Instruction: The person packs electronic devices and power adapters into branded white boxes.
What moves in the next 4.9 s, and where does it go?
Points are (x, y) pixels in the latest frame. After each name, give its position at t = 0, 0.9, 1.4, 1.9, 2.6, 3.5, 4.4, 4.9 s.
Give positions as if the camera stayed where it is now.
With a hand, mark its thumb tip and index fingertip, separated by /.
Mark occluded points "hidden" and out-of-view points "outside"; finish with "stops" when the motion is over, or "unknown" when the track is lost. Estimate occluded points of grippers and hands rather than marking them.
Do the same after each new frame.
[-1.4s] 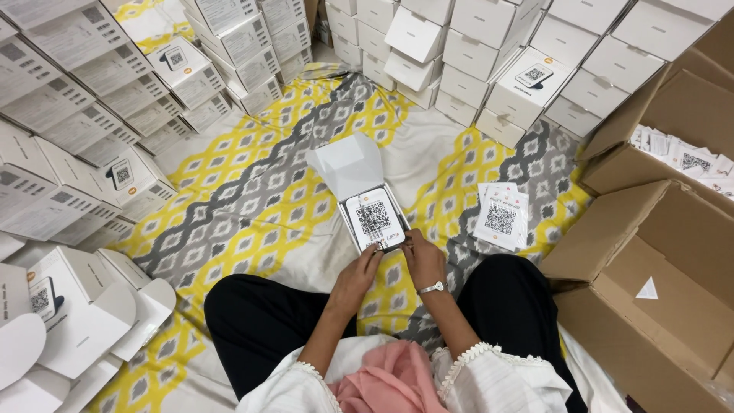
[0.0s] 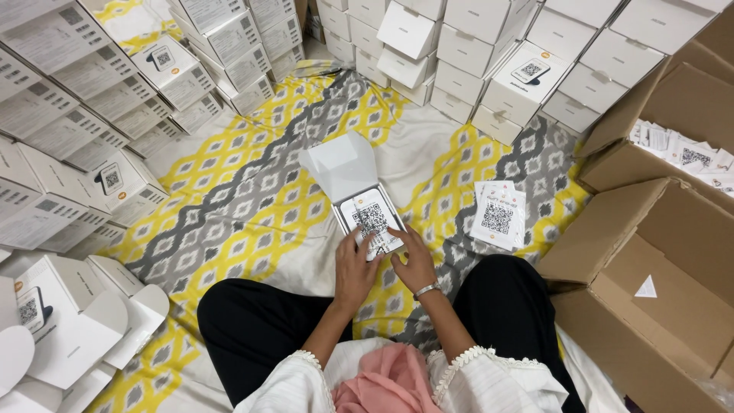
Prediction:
white product box with hinged lid: (361, 211) (365, 222) (365, 222) (365, 222) (368, 221) (368, 233) stops
printed QR code card: (497, 218) (497, 218) (504, 210) (439, 190) (371, 236) (372, 244) stops
left hand: (381, 255)/(371, 230) (432, 225)/(417, 197) (483, 224)/(465, 198) (413, 209)/(410, 195) (341, 219)/(329, 220) (311, 210)/(334, 206) (314, 203)/(329, 208) (333, 199)/(340, 211)
right hand: (395, 255)/(391, 228) (438, 231)/(439, 211) (497, 225)/(503, 215) (467, 221)/(478, 207) (372, 265)/(368, 238) (377, 266)/(371, 239) (416, 233)/(410, 227) (423, 228)/(413, 224)

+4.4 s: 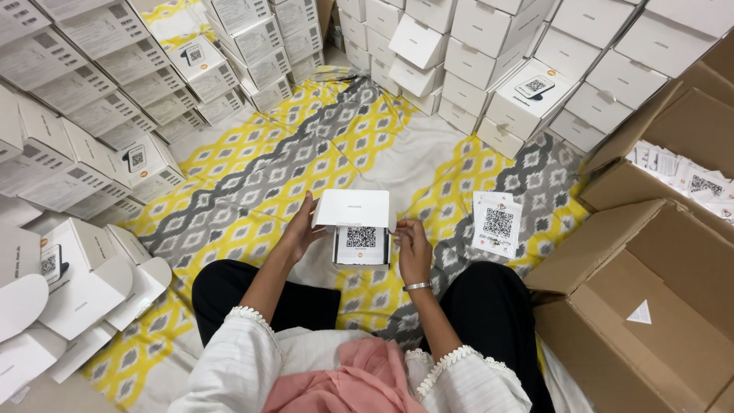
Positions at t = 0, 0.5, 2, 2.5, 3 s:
white product box with hinged lid: (359, 229) (360, 231) (386, 230) (379, 224) (376, 221)
left hand: (308, 194)/(325, 202) (327, 191)/(335, 205) (347, 245)/(351, 204) (365, 260)/(353, 204) (363, 258)/(358, 204)
right hand: (404, 232)/(399, 224) (412, 228)/(404, 224) (433, 214)/(428, 213) (373, 238)/(372, 212) (372, 233)/(372, 206)

